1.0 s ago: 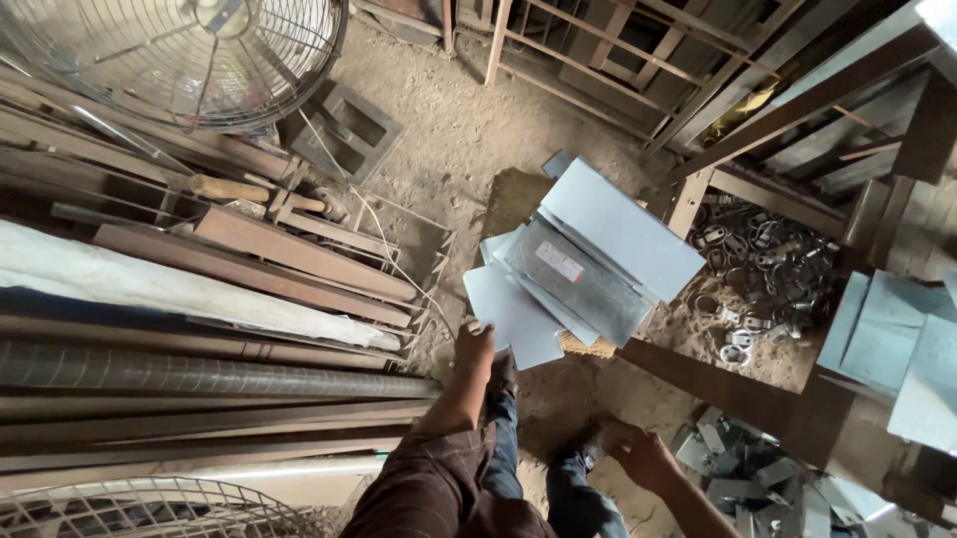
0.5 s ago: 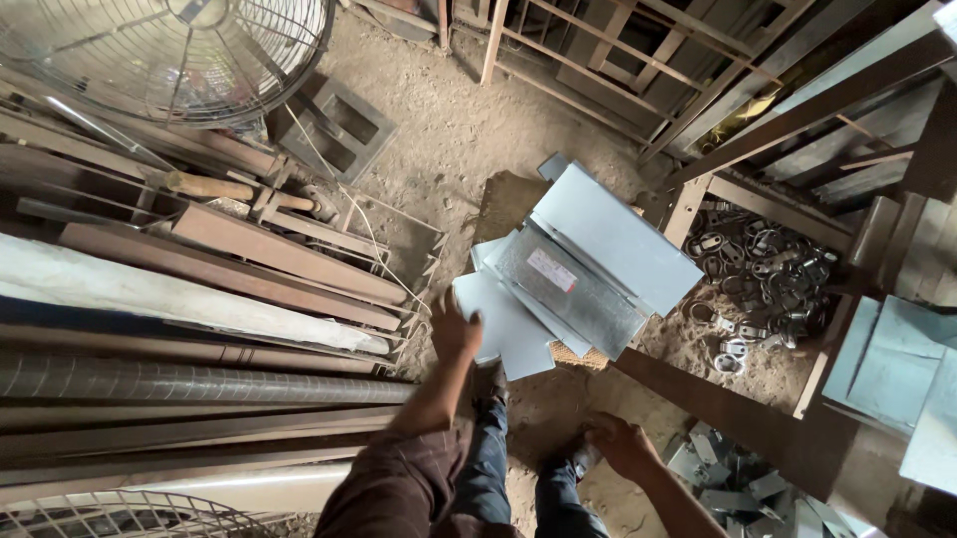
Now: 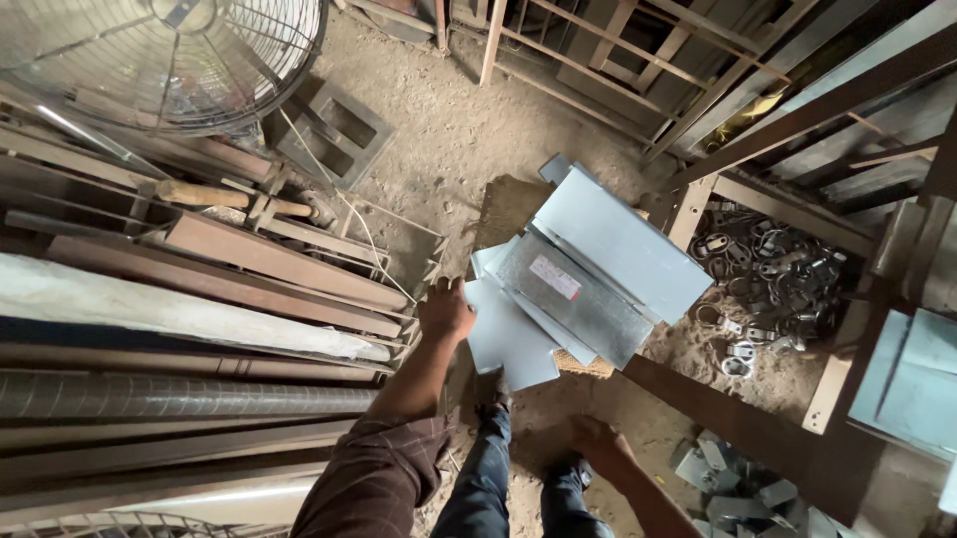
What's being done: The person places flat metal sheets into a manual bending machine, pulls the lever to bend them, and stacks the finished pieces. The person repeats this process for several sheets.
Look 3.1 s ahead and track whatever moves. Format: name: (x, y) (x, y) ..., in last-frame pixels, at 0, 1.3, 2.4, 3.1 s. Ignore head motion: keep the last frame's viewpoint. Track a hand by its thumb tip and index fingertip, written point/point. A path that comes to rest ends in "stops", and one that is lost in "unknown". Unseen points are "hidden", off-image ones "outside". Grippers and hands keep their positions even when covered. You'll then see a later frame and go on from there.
left hand: (468, 306)/(456, 283) (460, 311)/(449, 295) (488, 360)/(479, 354) (473, 349)/(474, 358)
right hand: (568, 436)/(568, 412) (527, 374)/(529, 378) (547, 397)/(565, 360) (543, 414)/(549, 380)

